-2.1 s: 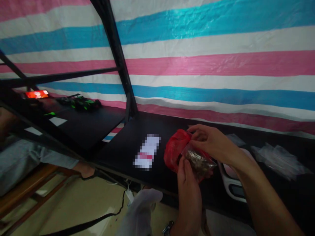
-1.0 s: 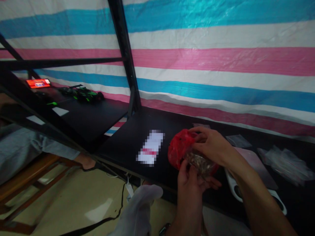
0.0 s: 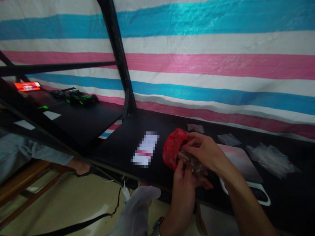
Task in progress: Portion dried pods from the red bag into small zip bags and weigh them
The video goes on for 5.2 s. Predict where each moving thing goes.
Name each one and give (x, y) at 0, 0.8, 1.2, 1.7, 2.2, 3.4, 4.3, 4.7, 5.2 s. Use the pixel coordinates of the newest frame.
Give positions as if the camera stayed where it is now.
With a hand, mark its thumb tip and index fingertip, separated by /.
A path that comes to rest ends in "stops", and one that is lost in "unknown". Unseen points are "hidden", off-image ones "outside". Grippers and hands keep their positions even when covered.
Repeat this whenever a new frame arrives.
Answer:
small clear zip bag of dried pods: (192, 164) (201, 161) (245, 163) (239, 163) (239, 163) (239, 162) (178, 175) (181, 169) (182, 167)
small clear plastic scoop cup: hidden (185, 148) (185, 148) (185, 148) (185, 148) (185, 148) (185, 149) (189, 157) (185, 158)
left hand: (195, 159)/(194, 157) (192, 164)/(199, 151) (202, 174)/(207, 161) (213, 185)/(227, 179) (249, 226)/(271, 232) (231, 194)/(222, 174) (193, 171)/(185, 176) (193, 165)/(190, 166) (196, 165)/(192, 160)
right hand: (185, 147)/(182, 138) (210, 157)/(208, 143) (252, 151)/(255, 143) (258, 149)/(254, 145) (268, 150)/(264, 148) (247, 150)/(244, 142) (185, 144)/(184, 146) (191, 155)/(189, 152) (192, 162)/(185, 152)

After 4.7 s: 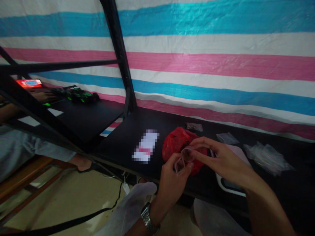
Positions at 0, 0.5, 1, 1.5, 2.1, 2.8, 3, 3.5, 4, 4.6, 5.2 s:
small clear zip bag of dried pods: (180, 165) (180, 164) (171, 162) (170, 161) (175, 162) (160, 158) (158, 157) (168, 158) (175, 159) (175, 157) (193, 165)
small clear plastic scoop cup: (187, 154) (183, 155) (181, 149) (184, 147) (177, 153) (172, 147) (173, 148) (183, 147) (177, 150) (182, 142) (183, 140)
left hand: (191, 162)/(188, 162) (194, 161)/(190, 157) (181, 155)/(178, 158) (182, 154)/(178, 157) (187, 157)/(183, 155) (171, 151)/(167, 152) (171, 152)/(166, 152) (180, 153)/(175, 154) (188, 155)/(183, 153) (183, 153)/(175, 149) (202, 169)/(191, 156)
right hand: (188, 152)/(187, 149) (190, 159)/(183, 149) (180, 147)/(181, 145) (186, 143)/(184, 144) (186, 156)/(178, 146) (175, 147)/(174, 146) (176, 148)/(175, 148) (187, 145)/(185, 144) (183, 157)/(179, 151) (189, 145)/(187, 140) (205, 156)/(204, 158)

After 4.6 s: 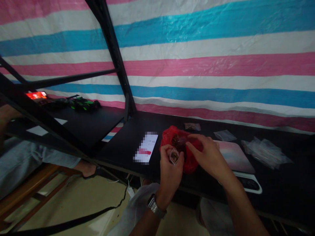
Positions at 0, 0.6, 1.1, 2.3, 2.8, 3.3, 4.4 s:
small clear zip bag of dried pods: (174, 157) (189, 163) (228, 155) (225, 155) (225, 147) (193, 158) (195, 157)
left hand: (181, 152)/(174, 149) (198, 165)/(187, 154) (199, 169)/(204, 162) (224, 204)/(245, 215) (211, 180)/(218, 175) (189, 149)/(186, 151) (190, 151)/(187, 149)
right hand: (186, 144)/(185, 140) (200, 153)/(199, 155) (240, 143)/(238, 145) (239, 141)/(234, 144) (238, 139)/(234, 142) (190, 139)/(189, 135) (193, 140)/(193, 137)

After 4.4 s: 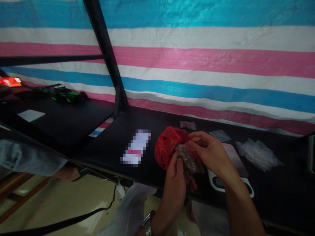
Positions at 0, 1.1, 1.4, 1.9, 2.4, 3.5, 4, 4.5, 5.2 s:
small clear zip bag of dried pods: (189, 158) (222, 157) (222, 157) (222, 157) (224, 157) (185, 161) (188, 162) (190, 160) (187, 160)
left hand: (184, 153)/(180, 150) (186, 162)/(186, 156) (189, 169)/(193, 165) (187, 172)/(193, 168) (187, 173)/(192, 171) (181, 154)/(184, 160) (187, 156)/(183, 154) (191, 155)/(186, 153) (190, 156)/(189, 156)
right hand: (187, 142)/(187, 138) (245, 145)/(241, 142) (244, 143)/(238, 143) (237, 144)/(231, 145) (234, 143)/(231, 141) (182, 145)/(180, 145) (184, 146)/(180, 147) (188, 144)/(184, 143) (187, 145)/(182, 144)

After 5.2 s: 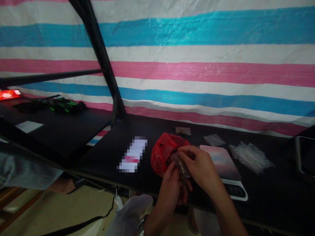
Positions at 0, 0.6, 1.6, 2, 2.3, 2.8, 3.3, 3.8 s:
small clear zip bag of dried pods: (182, 166) (183, 166) (222, 160) (221, 159) (221, 159) (221, 159) (221, 159) (183, 172)
left hand: (184, 162)/(185, 162) (182, 159)/(182, 160) (183, 164)/(183, 164) (185, 168)/(188, 167) (187, 170)/(192, 169) (180, 170)/(185, 169) (181, 170)/(184, 168) (198, 175)/(192, 170)
right hand: (182, 151)/(177, 150) (184, 151)/(179, 150) (230, 150)/(226, 154) (249, 148)/(240, 149) (241, 144)/(234, 146) (238, 144)/(232, 147) (222, 147)/(220, 144) (186, 151)/(183, 152)

